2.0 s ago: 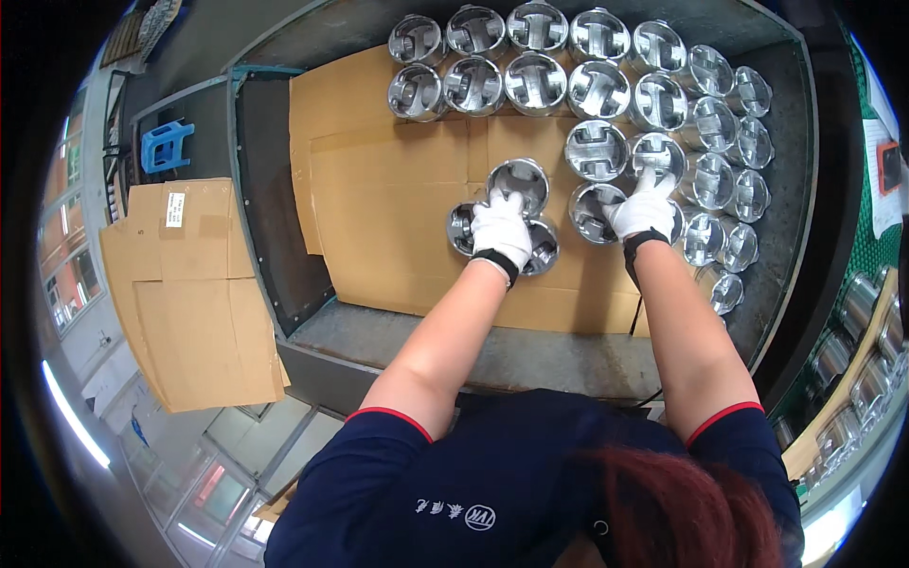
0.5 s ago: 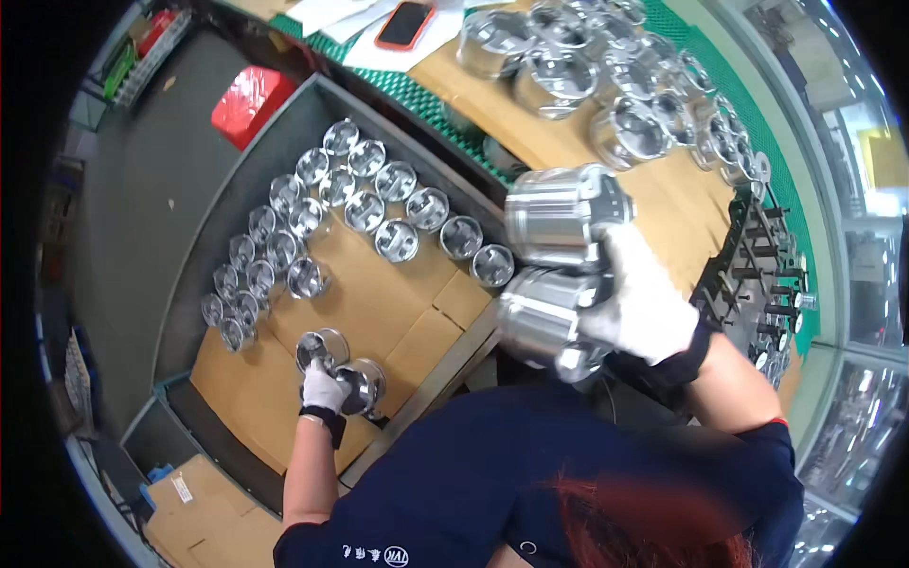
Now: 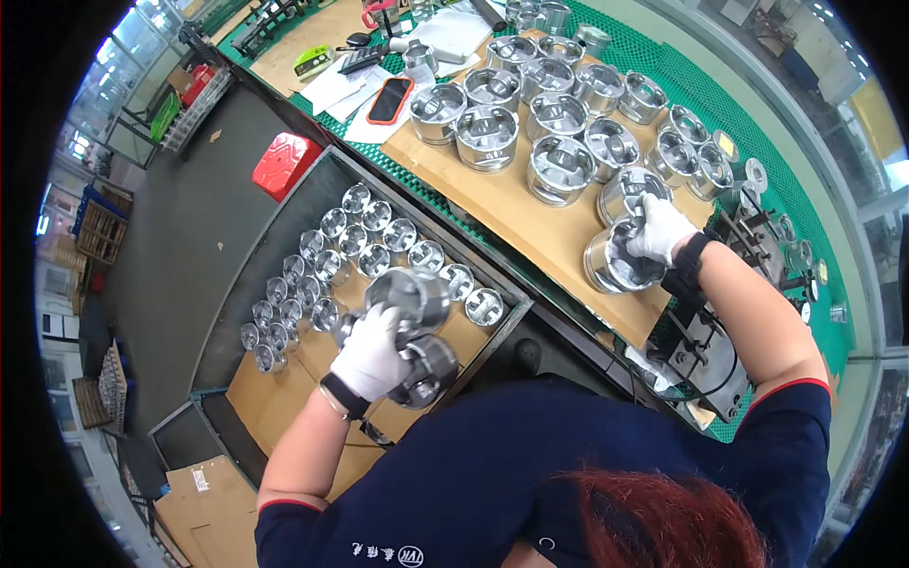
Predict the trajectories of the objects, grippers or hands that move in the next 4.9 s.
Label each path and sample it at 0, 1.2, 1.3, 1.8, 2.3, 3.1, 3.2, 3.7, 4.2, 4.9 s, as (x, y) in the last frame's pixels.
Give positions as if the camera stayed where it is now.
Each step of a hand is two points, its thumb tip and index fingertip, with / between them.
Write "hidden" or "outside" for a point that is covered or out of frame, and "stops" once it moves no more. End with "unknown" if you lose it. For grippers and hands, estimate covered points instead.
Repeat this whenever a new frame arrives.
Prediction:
bunch of silver pistons: (628, 231) (659, 235) (659, 235) (659, 235) (659, 235) (659, 235) (659, 235) (659, 235) hidden hidden
silver metal piston: hidden (564, 335) (590, 358) (791, 424) (784, 381) (789, 364) (790, 364) (800, 370) (795, 447) (777, 389)
silver metal piston: hidden (643, 260) (643, 260) (643, 260) (643, 260) (643, 260) (643, 260) (643, 260) (632, 274) (616, 295)
left hand: (403, 349)/(402, 318) (544, 296)/(582, 265) (549, 326)/(587, 288) (721, 401)/(756, 364) (716, 385)/(752, 350) (726, 369)/(762, 335) (727, 368)/(762, 335) (741, 372)/(766, 336) (710, 297)/(719, 268) (626, 289)/(611, 278)
right hand: (628, 248)/(643, 212) (675, 421)/(691, 385) (680, 412)/(693, 375) (719, 436)/(766, 367) (721, 389)/(767, 348) (718, 399)/(729, 372) (717, 399)/(729, 372) (712, 406)/(725, 375) (773, 461)/(766, 446) (758, 403)/(744, 398)

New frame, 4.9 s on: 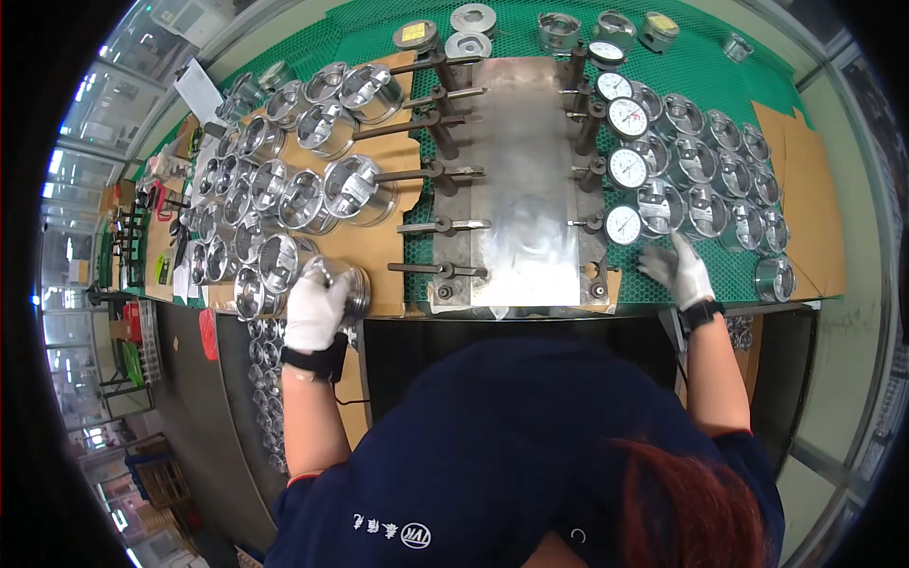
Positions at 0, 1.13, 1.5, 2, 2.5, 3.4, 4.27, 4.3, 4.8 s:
silver metal piston: (337, 291) (537, 239) (541, 215) (541, 210) (540, 214) (541, 210) (743, 286) (742, 284) (745, 276)
left hand: (349, 275)/(340, 275) (526, 280)/(528, 224) (537, 259)/(534, 209) (540, 257)/(534, 202) (528, 257)/(524, 222) (535, 251)/(525, 215) (302, 257)/(276, 237) (302, 255)/(276, 235) (309, 265)/(290, 259)
right hand: (677, 231)/(668, 231) (558, 301)/(575, 236) (558, 289)/(576, 237) (557, 285)/(580, 234) (557, 289)/(578, 236) (554, 292)/(577, 238) (754, 287)/(737, 287) (753, 284)/(736, 284) (763, 278)/(751, 276)

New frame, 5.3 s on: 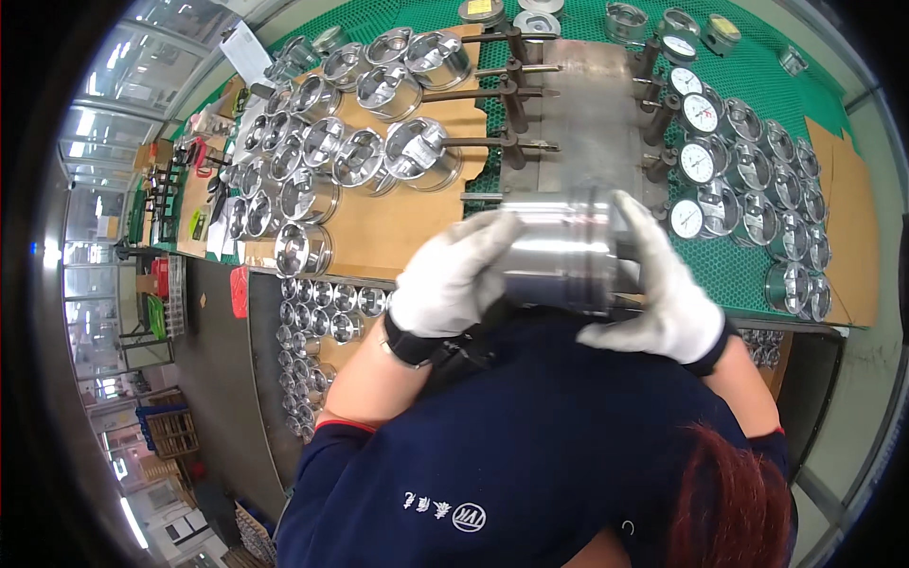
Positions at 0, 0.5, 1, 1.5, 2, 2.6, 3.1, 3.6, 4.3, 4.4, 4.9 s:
silver metal piston: (560, 253) (598, 221) (607, 195) (607, 195) (607, 193) (619, 239) (764, 289) (758, 278) stops
silver metal piston: (301, 250) (301, 250) (301, 250) (301, 250) (301, 250) (301, 250) (302, 246) (338, 264) (593, 230) (598, 226) (605, 200)
left hand: (502, 203)/(535, 210) (572, 271)/(592, 215) (588, 241)/(591, 202) (584, 245)/(591, 203) (589, 240)/(590, 203) (615, 258)/(614, 208) (323, 223)/(300, 224) (331, 232)/(334, 251) (568, 266)/(588, 205) (574, 274)/(593, 209) (584, 240)/(591, 200)
right hand: (590, 324)/(624, 196) (599, 266)/(628, 179) (613, 280)/(635, 232) (612, 285)/(634, 232) (614, 278)/(632, 228) (622, 297)/(649, 214) (777, 298)/(771, 284) (778, 290)/(787, 281) (588, 263)/(607, 180) (596, 262)/(615, 182) (612, 280)/(633, 229)

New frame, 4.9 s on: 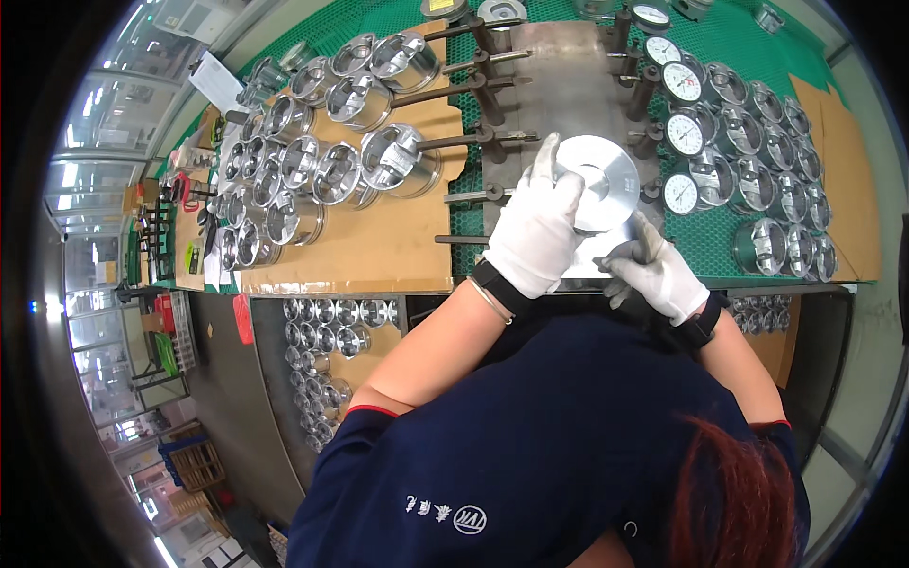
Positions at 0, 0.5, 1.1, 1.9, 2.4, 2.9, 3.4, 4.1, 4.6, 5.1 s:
silver metal piston: (594, 185) (594, 178) (693, 276) (712, 247) (688, 246) (685, 244) hidden hidden hidden hidden
bunch of silver pistons: hidden hidden hidden (745, 211) (708, 196) (709, 199) (683, 177) (763, 405) (736, 379) (729, 377)
bunch of silver pistons: hidden hidden hidden (785, 232) (767, 222) (772, 228) (798, 387) (706, 480) (705, 440) (701, 423)
left hand: (577, 228)/(580, 186) (580, 218)/(579, 183) (663, 291)/(663, 238) (719, 272)/(733, 241) (728, 210)/(724, 181) (701, 241)/(722, 184) (668, 218)/(698, 159) (752, 409)/(767, 395) (728, 380)/(730, 384) (720, 377)/(730, 380)
right hand: (611, 266)/(627, 210) (612, 261)/(627, 205) (724, 277)/(719, 226) (770, 248)/(797, 208) (757, 223)/(772, 196) (764, 229)/(774, 206) (789, 402)/(807, 380) (704, 480)/(716, 476) (703, 437)/(712, 440) (698, 420)/(707, 422)

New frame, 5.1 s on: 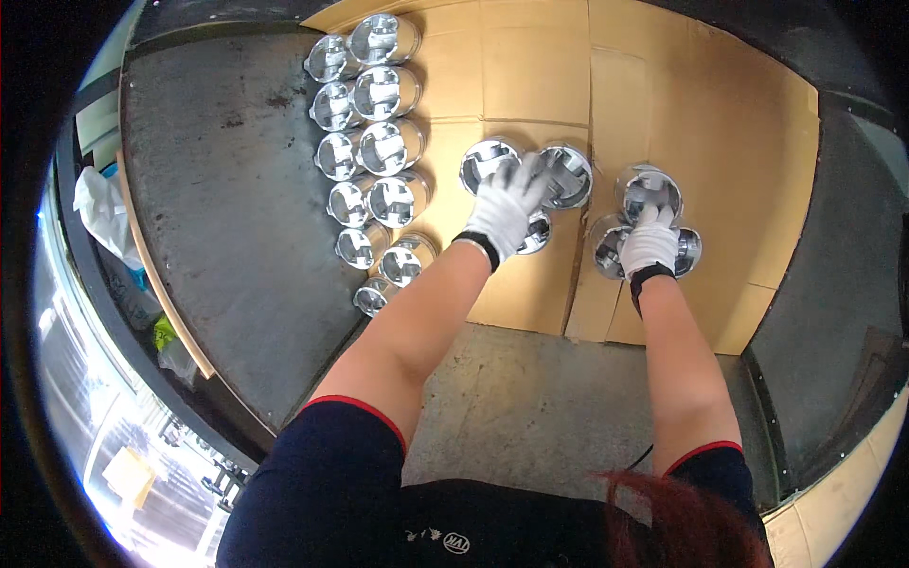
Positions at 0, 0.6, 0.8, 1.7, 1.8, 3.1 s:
bunch of silver pistons: (523, 189) (446, 155) (432, 89) (442, 59) stops
bunch of silver pistons: (646, 227) (646, 224) (646, 227) (646, 228) (646, 228) (659, 270)
left hand: (524, 207)/(541, 169) (478, 185)/(463, 131) (442, 107)/(442, 59) (438, 68)/(447, 17) (442, 70)/(448, 18) (626, 237)/(648, 207)
right hand: (633, 239)/(653, 205) (632, 236)/(649, 204) (632, 238)/(646, 207) (633, 239)/(649, 212) (634, 239)/(650, 213) (653, 272)/(670, 241)

